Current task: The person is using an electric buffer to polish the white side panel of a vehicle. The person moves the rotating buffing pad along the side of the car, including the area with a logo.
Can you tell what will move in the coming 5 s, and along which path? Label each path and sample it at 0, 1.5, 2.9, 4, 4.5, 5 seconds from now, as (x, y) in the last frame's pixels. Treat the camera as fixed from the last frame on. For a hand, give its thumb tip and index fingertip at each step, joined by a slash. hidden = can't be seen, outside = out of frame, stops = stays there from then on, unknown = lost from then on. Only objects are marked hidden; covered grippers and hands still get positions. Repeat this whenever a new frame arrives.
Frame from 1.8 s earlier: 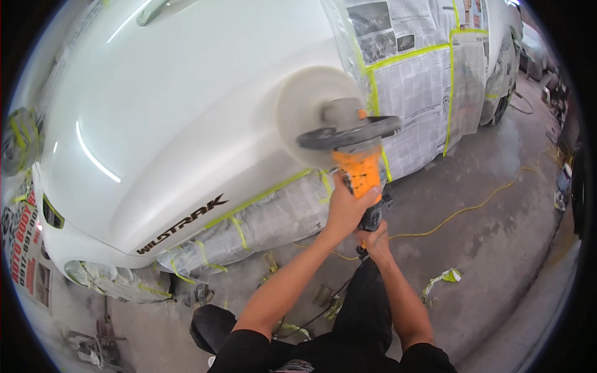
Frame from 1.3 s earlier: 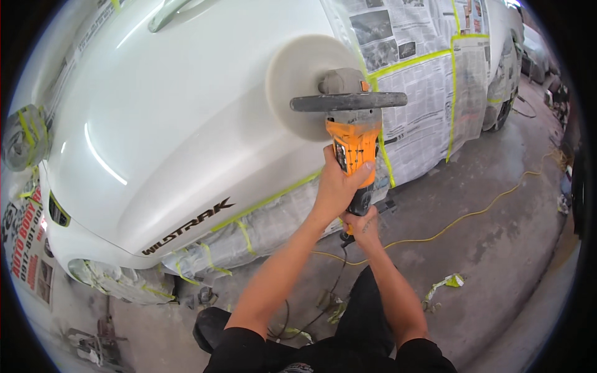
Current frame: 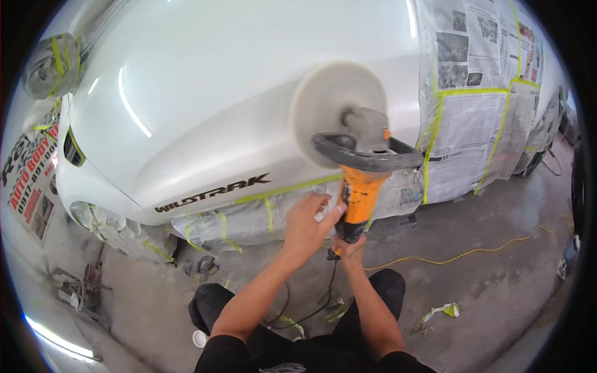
orange electric buffer: (362, 159) (408, 157) (436, 152) (427, 145) (330, 184) (418, 171)
left hand: (339, 213)/(325, 193) (429, 154)/(398, 155) (447, 143)/(424, 152) (458, 132)/(424, 135) (308, 185)/(297, 202) (423, 155)/(405, 166)
right hand: (333, 236)/(339, 236) (383, 234)/(387, 234) (432, 234)/(437, 236) (394, 222)/(398, 227) (356, 256)/(363, 247) (407, 257)/(411, 259)

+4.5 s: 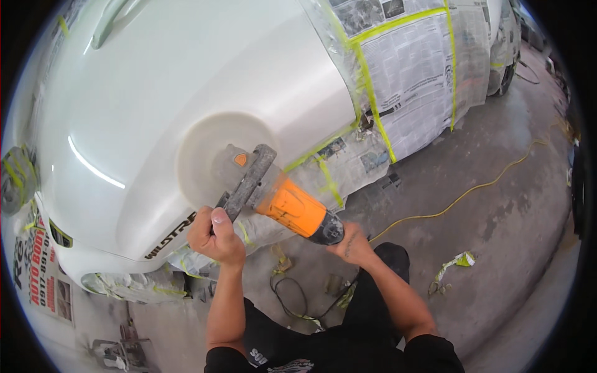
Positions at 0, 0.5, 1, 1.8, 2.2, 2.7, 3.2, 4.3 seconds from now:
orange electric buffer: (262, 188) (356, 137) (200, 242) (314, 163) (238, 202) (164, 249) (237, 188) (173, 240)
left hand: (223, 207)/(224, 225) (341, 122)/(327, 141) (162, 277)/(167, 274) (276, 179)/(268, 196) (195, 242)/(198, 250) (141, 293)/(151, 289) (190, 237)/(195, 245) (149, 279)/(157, 277)
right hand: (326, 246)/(332, 233) (383, 229)/(389, 230) (277, 267)/(279, 252) (360, 239)/(368, 236) (300, 251)/(308, 244) (229, 251)/(228, 239) (300, 240)/(306, 234) (237, 261)/(240, 249)

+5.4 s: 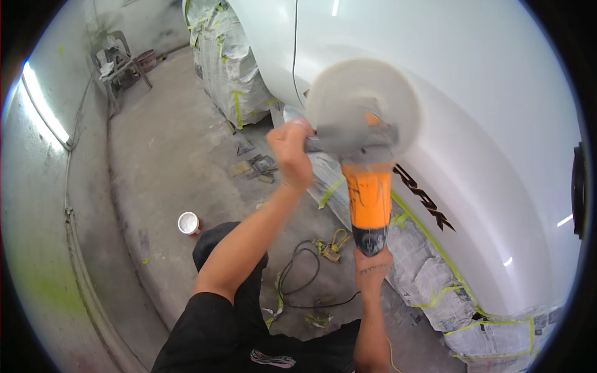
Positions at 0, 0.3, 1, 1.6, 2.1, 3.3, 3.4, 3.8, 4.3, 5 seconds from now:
orange electric buffer: (366, 156) (304, 109) (360, 161) (327, 129) (405, 222) (415, 246) (404, 235) (302, 135) (299, 136) (327, 189)
left hand: (309, 134)/(315, 132) (228, 93)/(241, 98) (300, 135)/(299, 125) (248, 102)/(258, 111) (374, 210)/(359, 216) (391, 237)/(375, 241) (381, 232)/(366, 236) (245, 119)/(250, 124) (241, 125)/(244, 123) (292, 184)/(290, 198)
right hand: (357, 247)/(368, 242) (343, 192)/(356, 185) (364, 263)/(376, 256) (354, 227)/(370, 220) (360, 288)/(369, 289) (364, 301)/(369, 302) (356, 296)/(362, 297) (316, 212)/(327, 204) (323, 213)/(334, 209) (339, 252)/(347, 246)

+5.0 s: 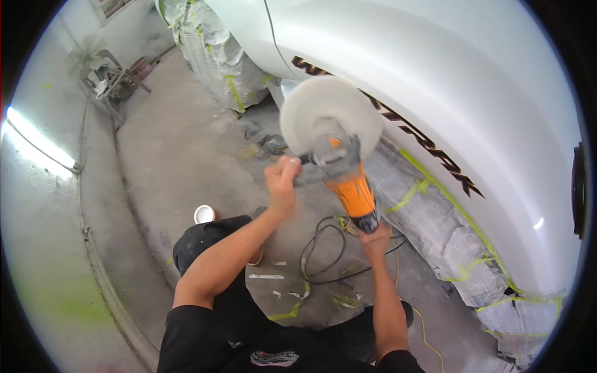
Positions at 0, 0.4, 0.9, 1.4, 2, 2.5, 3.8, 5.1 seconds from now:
orange electric buffer: (340, 160) (276, 109) (371, 177) (455, 245) (357, 152) (481, 249) (497, 273) (474, 208)
left hand: (295, 160)/(297, 176) (221, 110)/(230, 112) (328, 187)/(325, 199) (435, 260)/(421, 263) (277, 130)/(285, 142) (470, 281)/(459, 258) (505, 301)/(483, 290) (452, 207)/(434, 211)
right hand: (362, 227)/(370, 221) (321, 168)/(330, 163) (385, 237)/(394, 233) (398, 285)/(412, 284) (368, 237)/(382, 226) (406, 303)/(416, 303) (435, 342)/(442, 344) (410, 272)/(421, 276)

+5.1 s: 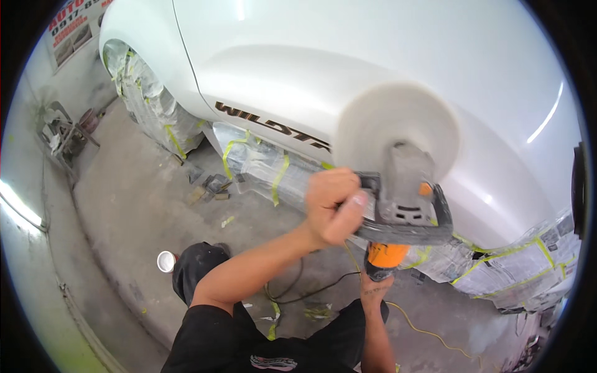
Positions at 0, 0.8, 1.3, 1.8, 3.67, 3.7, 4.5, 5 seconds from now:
orange electric buffer: (398, 194) (367, 183) (353, 180) (332, 169) (230, 129) (226, 128) (239, 137) (207, 121)
left hand: (354, 197)/(342, 206) (296, 177)/(302, 195) (272, 166)/(280, 189) (235, 153)/(247, 174) (157, 133)/(169, 138) (154, 133)/(165, 139) (166, 134)/(178, 137) (148, 134)/(158, 134)
right hand: (363, 269)/(376, 270) (357, 263)/(368, 254) (356, 265)/(369, 252) (359, 259)/(371, 250) (294, 210)/(309, 201) (289, 205)/(305, 196) (294, 219)/(313, 208) (264, 180)/(288, 168)

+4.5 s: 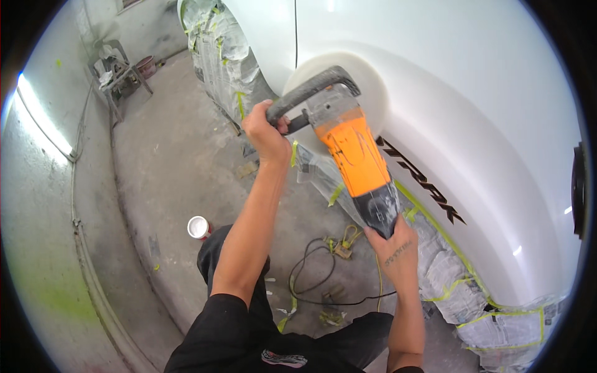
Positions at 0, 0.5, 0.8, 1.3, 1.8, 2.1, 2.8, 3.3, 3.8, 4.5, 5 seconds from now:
orange electric buffer: (345, 133) (312, 105) (353, 136) (431, 216) (319, 116) (348, 135) (477, 287) (484, 300) (471, 286) (468, 290) (478, 314)
left hand: (263, 102)/(275, 110) (234, 95)/(247, 99) (266, 111)/(281, 118) (383, 203)/(384, 189) (237, 96)/(249, 99) (260, 106)/(272, 119) (480, 288)/(467, 293) (498, 306)/(485, 311) (481, 301)/(468, 301) (486, 315)/(474, 317) (499, 332)/(490, 328)
right hand: (370, 229)/(387, 224) (356, 184)/(378, 178) (385, 233)/(404, 225) (403, 307)/(414, 299) (355, 205)/(372, 199) (375, 228)/(392, 222) (421, 346)/(428, 340) (418, 344)/(420, 342) (406, 320)/(411, 316) (395, 315)/(403, 310) (408, 316)/(405, 320)

